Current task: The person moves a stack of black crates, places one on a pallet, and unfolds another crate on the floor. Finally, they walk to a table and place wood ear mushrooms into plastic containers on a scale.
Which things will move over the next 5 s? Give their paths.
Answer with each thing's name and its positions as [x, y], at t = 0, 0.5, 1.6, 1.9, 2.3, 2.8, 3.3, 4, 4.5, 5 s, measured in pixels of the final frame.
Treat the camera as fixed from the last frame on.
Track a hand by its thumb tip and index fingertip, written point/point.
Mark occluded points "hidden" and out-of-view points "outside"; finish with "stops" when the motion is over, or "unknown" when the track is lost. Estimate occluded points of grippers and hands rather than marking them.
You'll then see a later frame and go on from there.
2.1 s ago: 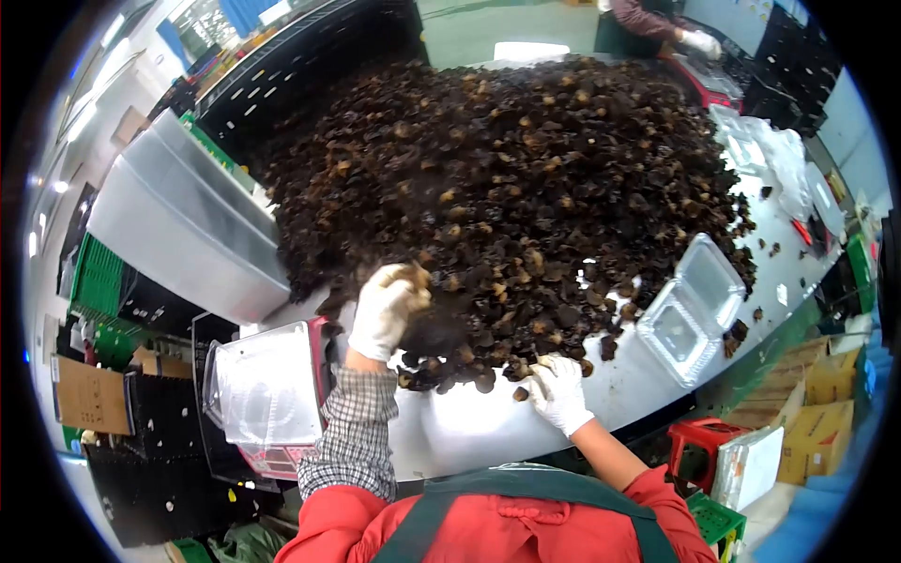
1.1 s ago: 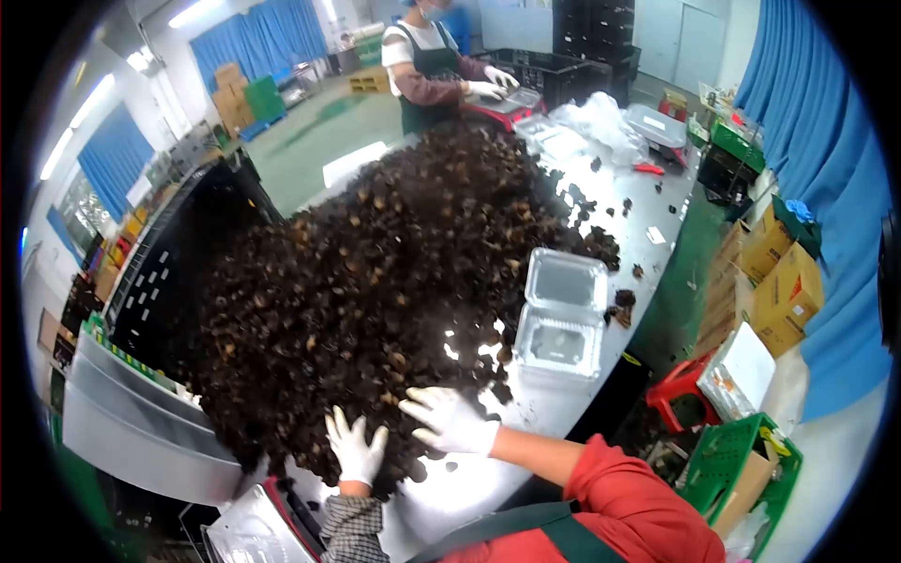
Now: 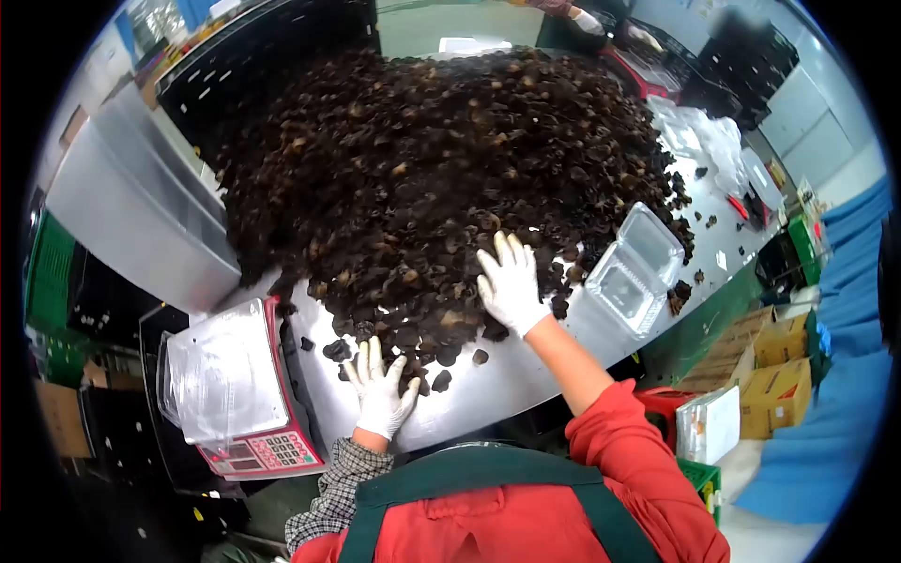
left hand: [414, 384]/[401, 364] [388, 417]/[361, 386] [365, 429]/[326, 398] [361, 428]/[320, 399] [395, 383]/[357, 348] [417, 386]/[393, 347] [382, 368]/[343, 335] [393, 434]/[342, 401] [386, 433]/[332, 400] [387, 338]/[381, 328]
right hand: [477, 285]/[478, 258] [438, 339]/[426, 317] [300, 311]/[295, 301] [283, 316]/[280, 299] [392, 328]/[377, 295] [446, 346]/[436, 320] [375, 323]/[359, 298] [425, 391]/[410, 380] [391, 377]/[383, 366] [438, 340]/[440, 335]

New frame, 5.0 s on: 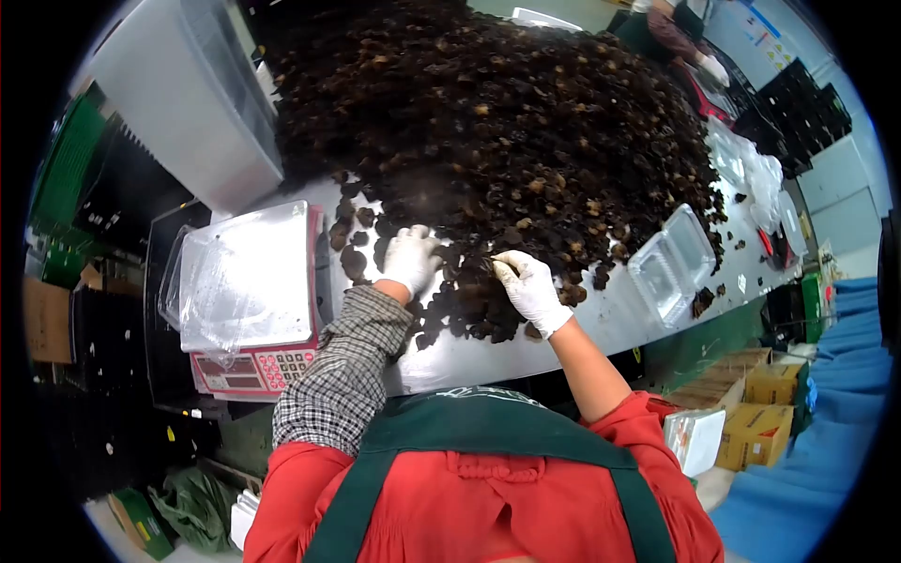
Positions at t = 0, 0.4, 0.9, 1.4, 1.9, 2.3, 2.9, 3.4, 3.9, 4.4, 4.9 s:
left hand: [438, 256]/[433, 245] [430, 257]/[429, 242] [419, 241]/[417, 236] [436, 261]/[441, 256] [452, 247]/[449, 254] [472, 307]/[479, 300] [520, 357]/[520, 307] [422, 308]/[412, 279] [445, 307]/[436, 272] [420, 255]/[403, 241] [388, 203]/[387, 189]
right hand: [501, 263]/[501, 259] [612, 285]/[609, 288] [554, 329]/[559, 314] [623, 344]/[628, 332] [556, 323]/[561, 296] [608, 348]/[606, 336] [573, 332]/[566, 333] [537, 296]/[542, 265] [524, 298]/[522, 282] [494, 304]/[490, 283] [503, 271]/[502, 248]

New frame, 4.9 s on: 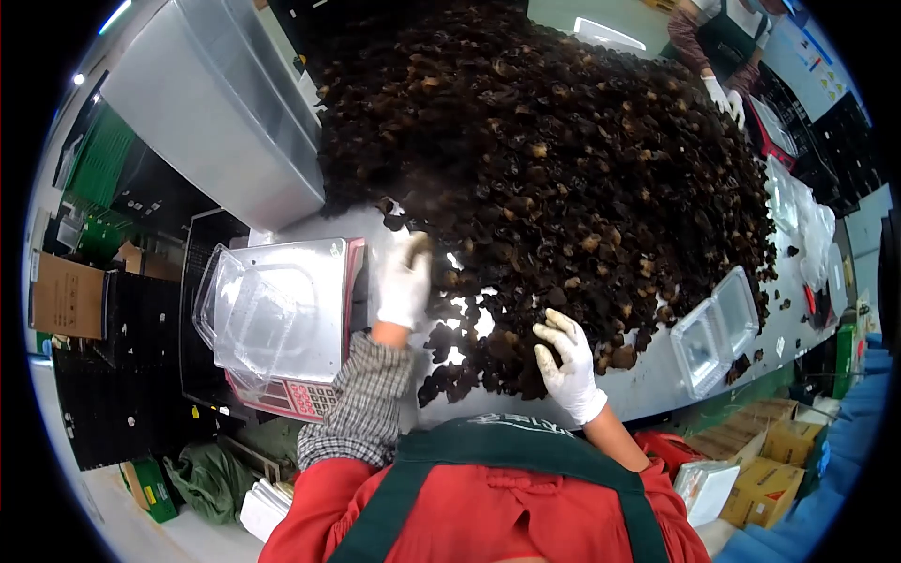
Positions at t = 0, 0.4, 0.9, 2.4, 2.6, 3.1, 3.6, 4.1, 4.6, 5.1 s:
left hand: [430, 256]/[430, 241] [527, 354]/[534, 324] [422, 349]/[396, 318] [429, 369]/[421, 352] [399, 375]/[396, 368] [404, 376]/[410, 374] [418, 361]/[414, 354] [423, 327]/[423, 319] [443, 350]/[429, 320] [451, 400]/[411, 354]
right hand: [539, 348]/[541, 325] [540, 342]/[537, 331] [660, 430]/[673, 414] [494, 359]/[489, 338] [535, 332]/[533, 326] [492, 371]/[490, 355] [624, 419]/[628, 409] [605, 423]/[613, 407] [606, 358]/[611, 336] [621, 366]/[618, 337]

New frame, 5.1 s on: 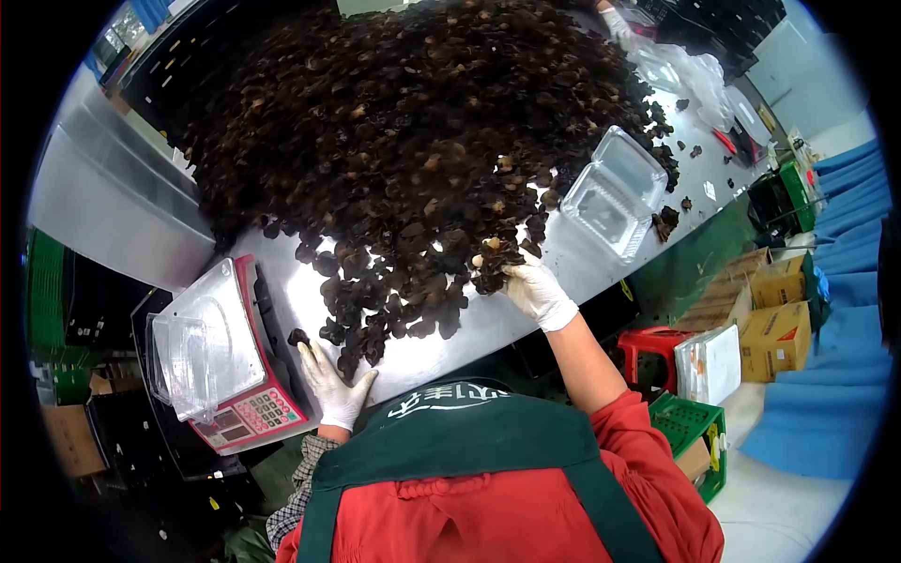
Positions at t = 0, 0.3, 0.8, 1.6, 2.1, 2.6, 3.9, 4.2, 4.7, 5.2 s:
handful of wood ear mushrooms: hidden hidden [376, 314] [363, 274] [307, 304] [202, 379] [226, 356] stops
handful of wood ear mushrooms: hidden hidden [418, 293] [407, 258] [405, 265] [286, 321] [168, 363] [172, 358] [168, 368] hidden
left hand: [370, 372]/[309, 340] [379, 347]/[321, 305] [401, 376]/[348, 315] [357, 286]/[349, 265] [274, 294]/[301, 269] [159, 394]/[171, 361] [148, 395]/[145, 383] [150, 402]/[144, 388] [156, 402]/[152, 390] [161, 390]/[163, 388]
right hand: [504, 266]/[489, 241] [551, 282]/[537, 260] [445, 351]/[436, 291] [417, 257]/[399, 231] [415, 217]/[389, 218] [289, 273]/[261, 290] [167, 353]/[160, 343] [171, 344]/[166, 340] [167, 355]/[163, 347] [386, 318]/[386, 316]

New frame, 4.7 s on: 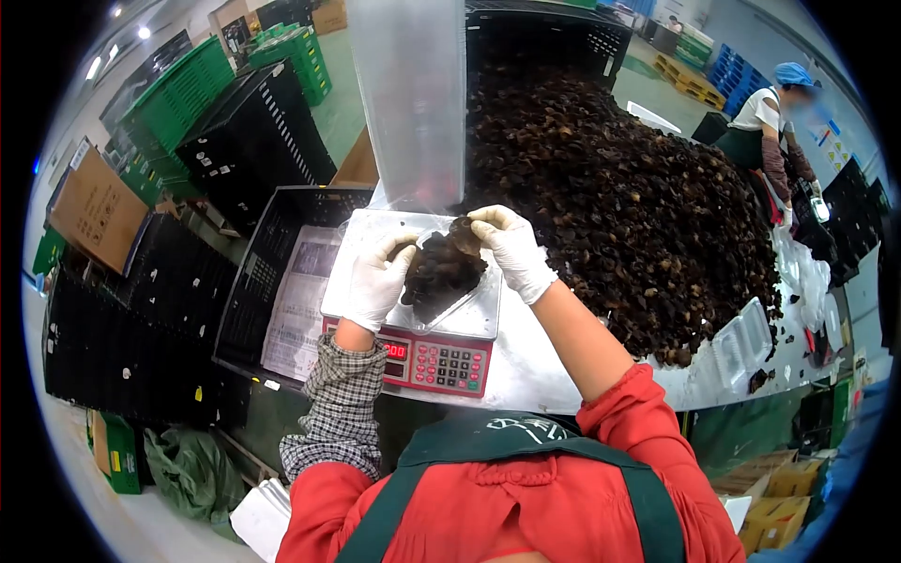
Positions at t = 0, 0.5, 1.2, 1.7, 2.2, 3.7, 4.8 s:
left hand: [410, 249]/[414, 236] [421, 246]/[423, 246] [282, 314]/[283, 313] [291, 359]/[296, 359] [578, 312]/[577, 308] [385, 261]/[390, 257] [365, 270]/[383, 256]
right hand: [476, 226]/[470, 216] [686, 318]/[681, 318] [594, 323]/[595, 307] [592, 280]/[587, 279] [691, 384]/[696, 392] [597, 352]/[595, 342] [486, 192]/[484, 192]

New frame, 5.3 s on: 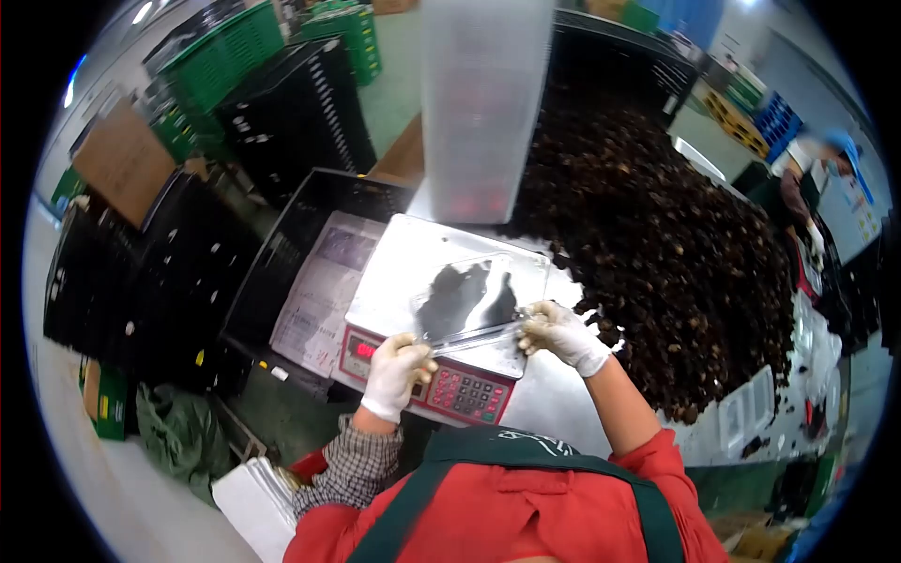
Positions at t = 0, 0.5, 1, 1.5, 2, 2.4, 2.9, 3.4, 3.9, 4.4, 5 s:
clear plastic clamshell container: [469, 310] [380, 235] [293, 267] [373, 215] hidden hidden hidden hidden hidden hidden hidden
clear plastic clamshell container: [745, 408] [745, 408] [745, 408] [745, 408] [745, 408] [750, 388] [758, 313] [491, 307] stops
handful of wood ear mushrooms: [466, 303] [406, 240] [295, 267] hidden hidden hidden hidden hidden hidden hidden hidden
left hand: [423, 349]/[422, 340] [319, 310]/[306, 282] [291, 265]/[285, 263] [358, 170]/[362, 174] [495, 163]/[505, 150] [511, 285]/[514, 278] [589, 330]/[587, 317] [524, 371]/[528, 353] [625, 371]/[625, 360] stops
right hand: [527, 322]/[523, 317] [459, 286]/[465, 280] [598, 293]/[602, 283] [660, 422]/[656, 423] [726, 415]/[744, 409] [732, 410]/[732, 407] [749, 369]/[749, 366] [505, 345]/[498, 329] [667, 381]/[669, 370] [692, 396]/[694, 389] [690, 415]/[694, 407]

